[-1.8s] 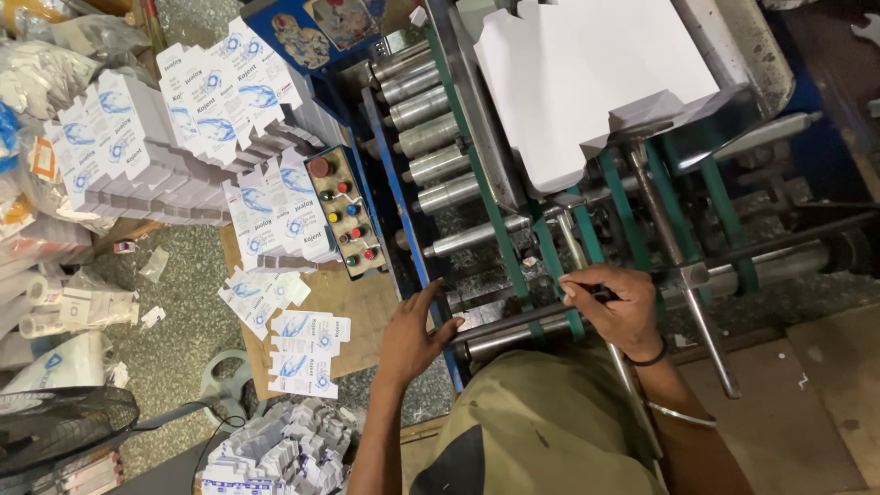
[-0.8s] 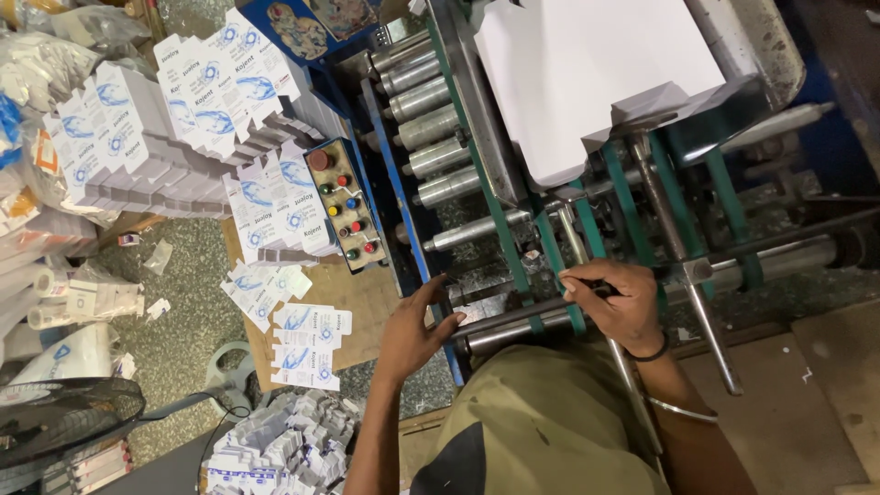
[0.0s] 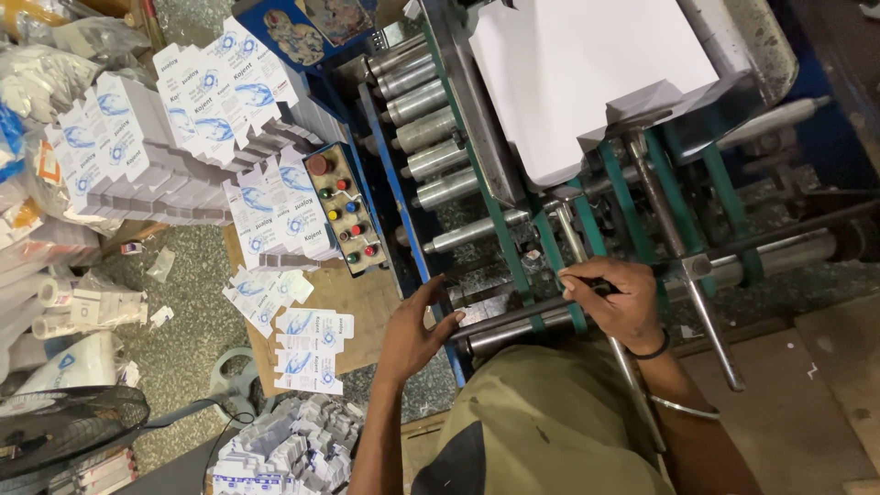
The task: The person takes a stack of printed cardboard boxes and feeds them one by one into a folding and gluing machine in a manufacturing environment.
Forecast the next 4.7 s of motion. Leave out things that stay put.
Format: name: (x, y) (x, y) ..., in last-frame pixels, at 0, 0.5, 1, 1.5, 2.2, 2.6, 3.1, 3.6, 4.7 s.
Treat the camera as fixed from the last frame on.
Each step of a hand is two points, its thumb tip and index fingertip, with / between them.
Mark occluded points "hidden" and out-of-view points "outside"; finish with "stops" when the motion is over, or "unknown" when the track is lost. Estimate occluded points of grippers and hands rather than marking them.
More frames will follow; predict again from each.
right hand: (568, 279)/(567, 273) (568, 280)/(567, 273) (568, 281)/(566, 274) (568, 280)/(567, 273) (570, 278)/(566, 270) (558, 300)/(562, 279) (551, 403)/(554, 356) (518, 203)/(519, 184) (533, 302)/(530, 274)

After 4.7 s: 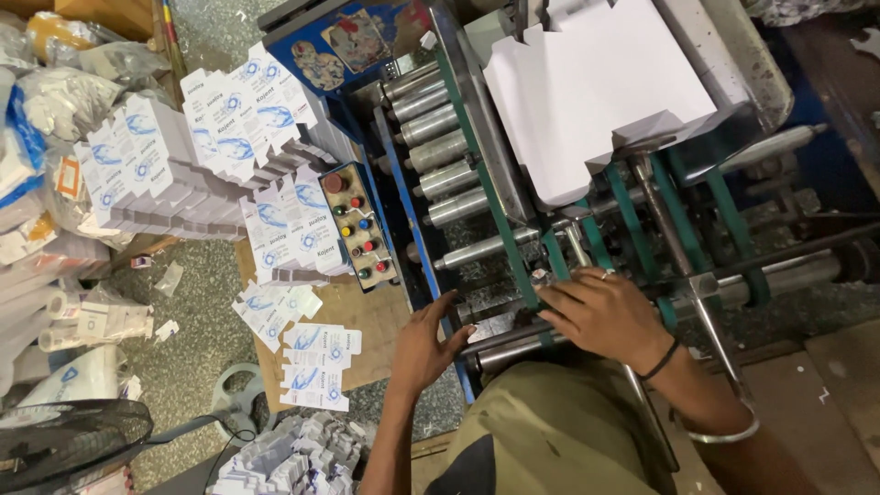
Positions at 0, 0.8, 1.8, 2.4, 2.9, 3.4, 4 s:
left hand: (473, 329)/(452, 288) (468, 323)/(446, 286) (476, 334)/(488, 296) stops
right hand: (541, 316)/(539, 288) (570, 294)/(565, 276) (572, 297)/(569, 282) stops

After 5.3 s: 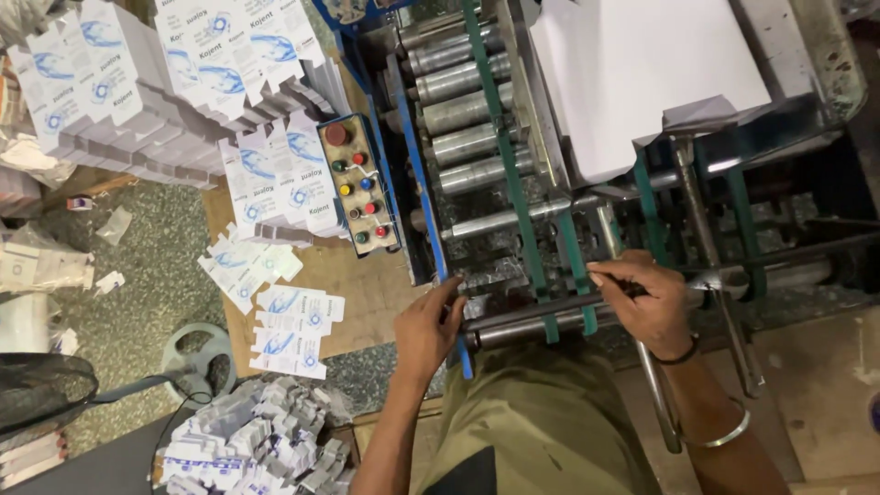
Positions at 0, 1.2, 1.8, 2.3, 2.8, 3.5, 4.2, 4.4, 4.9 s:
left hand: (465, 299)/(459, 275) (459, 296)/(452, 276) (459, 295)/(452, 276) (458, 294)/(452, 277) (451, 293)/(447, 281) (444, 292)/(442, 282) (441, 293)/(436, 280) stops
right hand: (597, 275)/(598, 261) (687, 173)/(637, 170) (685, 151)/(625, 164) (685, 143)/(615, 161) (685, 154)/(620, 160) (684, 161)/(630, 159) (676, 174)/(650, 162) (678, 174)/(649, 159) (683, 176)/(642, 159)

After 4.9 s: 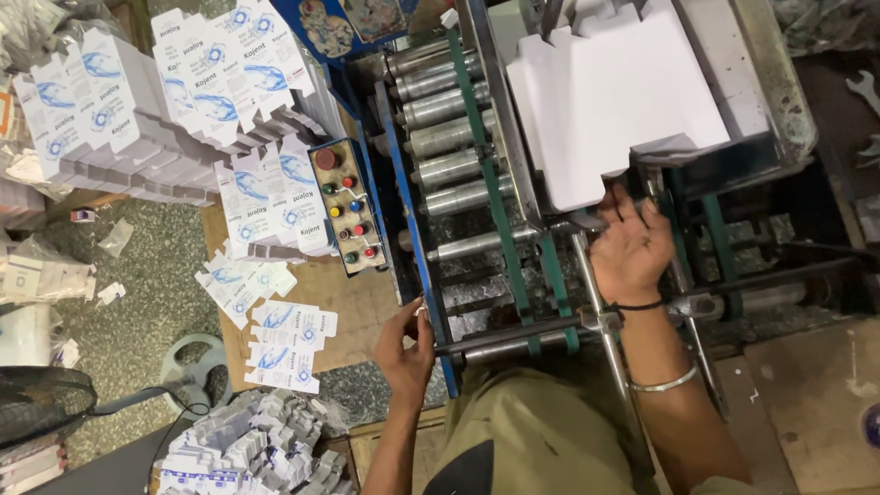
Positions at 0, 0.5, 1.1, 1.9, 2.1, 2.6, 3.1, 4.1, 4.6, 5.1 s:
right hand: (651, 206)/(614, 188) (644, 207)/(617, 191) (644, 209)/(619, 180) (651, 217)/(620, 183) (650, 213)/(621, 184) (638, 199)/(616, 190) (629, 202)/(610, 183) (575, 308)/(566, 275) (576, 316)/(563, 299) (570, 317)/(556, 300)

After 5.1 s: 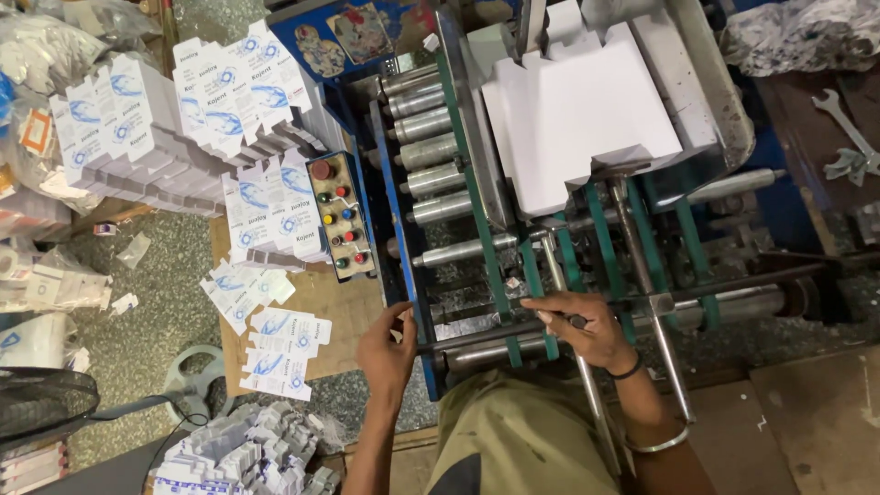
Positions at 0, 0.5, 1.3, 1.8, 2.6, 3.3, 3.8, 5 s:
left hand: (410, 313)/(408, 303) (408, 312)/(406, 302) (410, 313)/(408, 306) (396, 314)/(399, 306) (394, 314)/(397, 307) (398, 317)/(399, 307) (398, 317)/(399, 307) (405, 315)/(396, 288)

